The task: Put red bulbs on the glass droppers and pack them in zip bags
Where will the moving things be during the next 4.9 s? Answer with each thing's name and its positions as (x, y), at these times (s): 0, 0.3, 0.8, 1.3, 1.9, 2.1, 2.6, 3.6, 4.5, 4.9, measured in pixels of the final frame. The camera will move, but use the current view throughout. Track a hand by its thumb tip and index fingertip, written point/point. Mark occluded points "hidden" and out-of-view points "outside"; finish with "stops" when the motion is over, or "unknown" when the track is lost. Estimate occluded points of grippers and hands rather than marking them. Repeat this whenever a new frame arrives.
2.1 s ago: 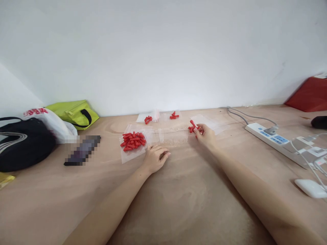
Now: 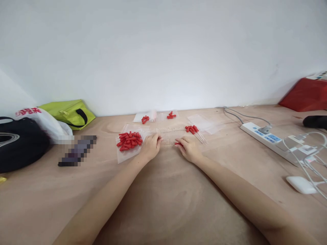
red rubber bulb: (177, 143) (172, 148) (173, 150) (173, 152) (173, 153) (174, 154) (173, 154) (181, 128) hidden hidden
clear glass dropper tube: (160, 139) (165, 148) (166, 150) (166, 152) (166, 153) (166, 153) (166, 155) (181, 140) hidden hidden
left hand: (161, 139)/(161, 139) (161, 149)/(163, 150) (162, 151)/(164, 152) (163, 152)/(166, 153) (163, 153)/(166, 155) (163, 154)/(167, 155) (165, 154)/(168, 156) (167, 153)/(168, 149) (165, 152)/(165, 152) (165, 153)/(166, 152)
right hand: (177, 145)/(174, 142) (173, 150)/(169, 148) (172, 153)/(168, 150) (172, 153)/(170, 153) (171, 156)/(171, 155) (170, 157)/(171, 156) (169, 157)/(170, 156) (177, 136)/(175, 134) (189, 129)/(192, 129) (187, 129)/(187, 129)

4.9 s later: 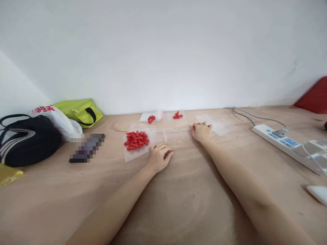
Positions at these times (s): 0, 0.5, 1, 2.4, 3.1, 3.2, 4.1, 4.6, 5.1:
red rubber bulb: (194, 128) (185, 139) (181, 148) (181, 150) (180, 152) (180, 152) (179, 153) (199, 127) (203, 128)
clear glass dropper tube: hidden hidden (165, 132) (173, 150) (174, 152) (174, 152) (173, 153) (193, 142) (208, 136)
left hand: (172, 153)/(172, 152) (166, 133)/(161, 134) (166, 133)/(162, 134) (168, 152)/(172, 151) (167, 153)/(173, 153) (167, 154)/(173, 153) (170, 154)/(174, 153) (172, 152)/(172, 145) (172, 153)/(173, 151)
right hand: (194, 129)/(194, 129) (187, 143)/(182, 135) (186, 154)/(178, 154) (181, 152)/(177, 151) (180, 154)/(177, 154) (180, 154)/(178, 154) (177, 155)/(176, 153) (196, 129)/(197, 122) (201, 130)/(202, 127)

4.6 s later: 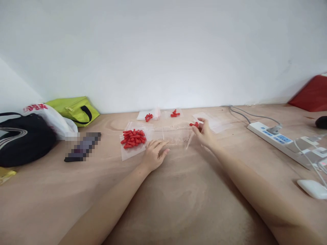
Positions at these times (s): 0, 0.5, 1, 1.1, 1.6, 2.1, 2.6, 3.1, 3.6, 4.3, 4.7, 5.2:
clear glass dropper tube: (190, 140) (205, 134) hidden hidden hidden hidden hidden hidden hidden hidden hidden hidden
red rubber bulb: hidden hidden (192, 124) (191, 124) (184, 138) (185, 142) (192, 131) (182, 144) (178, 149) (178, 151) (178, 152) (179, 154)
clear glass dropper tube: hidden hidden hidden hidden hidden hidden (165, 130) (169, 147) (170, 149) (171, 151) stops
left hand: (168, 150)/(169, 143) (169, 151)/(170, 150) (169, 152)/(170, 151) (169, 152)/(170, 151) (163, 142)/(161, 142) (164, 132)/(161, 132) (164, 132)/(162, 133) (162, 149)/(165, 151) (162, 149)/(165, 150) (160, 152)/(169, 150) (160, 153)/(170, 151) (163, 154)/(171, 153)
right hand: (193, 127)/(194, 120) (198, 128)/(199, 125) (192, 125)/(192, 124) (192, 125)/(192, 125) (184, 141)/(183, 139) (185, 145)/(180, 140) (191, 134)/(189, 130) (180, 146)/(178, 144) (177, 151)/(172, 147) (177, 152)/(174, 152) (177, 154)/(175, 154) (175, 156)/(175, 155)

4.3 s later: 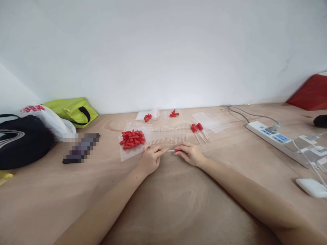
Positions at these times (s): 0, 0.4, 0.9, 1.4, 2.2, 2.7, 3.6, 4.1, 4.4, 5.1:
red rubber bulb: (177, 151) (177, 152) (178, 154) (176, 152) (199, 122) hidden hidden hidden hidden hidden
clear glass dropper tube: (170, 151) (170, 152) (170, 153) (169, 153) (205, 135) hidden hidden hidden hidden hidden
red rubber bulb: hidden hidden hidden hidden hidden hidden (135, 135) (155, 142) (156, 145) (160, 148)
clear glass dropper tube: hidden hidden hidden hidden hidden hidden (185, 136) (175, 145) (188, 134) (179, 142)
left hand: (159, 153)/(169, 151) (159, 153)/(169, 152) (162, 154)/(170, 153) (166, 153)/(171, 153) (169, 155)/(171, 153) (169, 155)/(171, 154) (136, 137)/(137, 136) (155, 143)/(156, 139) (157, 146)/(160, 143) (162, 149)/(163, 145)
right hand: (177, 152)/(174, 152) (177, 154)/(174, 154) (175, 157)/(174, 155) (174, 154)/(173, 153) (199, 124)/(199, 121) (189, 131)/(189, 132) (190, 133)/(190, 133) (182, 149)/(178, 148) (191, 139)/(188, 139) (184, 146)/(179, 143)

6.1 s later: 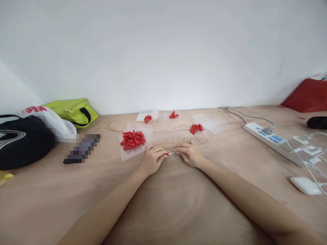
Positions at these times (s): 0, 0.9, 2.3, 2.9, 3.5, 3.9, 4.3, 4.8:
red rubber bulb: (166, 154) (166, 156) (195, 132) hidden hidden hidden hidden hidden
clear glass dropper tube: (173, 153) (172, 155) (199, 139) hidden hidden hidden hidden hidden
red rubber bulb: hidden hidden hidden (135, 140) (147, 138) (165, 154) stops
clear glass dropper tube: hidden hidden hidden (183, 136) (187, 132) (176, 149) (174, 150) (174, 152)
left hand: (167, 154)/(169, 156) (168, 156)/(169, 157) (161, 151)/(161, 148) (141, 139)/(134, 142) (148, 141)/(144, 143) (165, 155)/(164, 150) (167, 152)/(168, 152) (167, 152)/(168, 153)
right hand: (177, 152)/(173, 153) (174, 154)/(173, 157) (194, 135)/(196, 135) (185, 135)/(188, 132) (189, 133)/(187, 128) (181, 151)/(179, 151) (179, 151)/(177, 151) (179, 152)/(175, 153)

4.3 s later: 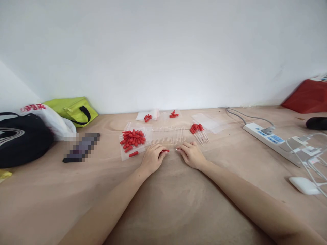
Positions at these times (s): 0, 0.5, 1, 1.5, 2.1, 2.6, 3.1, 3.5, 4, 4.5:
red rubber bulb: (166, 151) (166, 151) (164, 152) (165, 155) (164, 151) (197, 131) (197, 133) (197, 132) stops
clear glass dropper tube: (174, 150) (173, 151) (173, 153) (173, 155) (172, 152) (201, 138) hidden hidden hidden hidden
red rubber bulb: (134, 154) (134, 154) (134, 154) (134, 154) (134, 154) (135, 151) (136, 147) (161, 150) stops
left hand: (167, 152)/(168, 152) (167, 152)/(168, 153) (168, 153)/(168, 154) (169, 155)/(168, 156) (168, 153)/(168, 152) (147, 148)/(143, 145) (139, 150)/(137, 150) (162, 150)/(163, 149) stops
right hand: (179, 151)/(177, 151) (179, 152)/(175, 152) (177, 153)/(175, 155) (177, 155)/(175, 157) (174, 154)/(172, 154) (198, 133)/(198, 131) (197, 135)/(196, 135) (197, 134)/(197, 134) (199, 133)/(200, 133) (199, 133)/(201, 133)

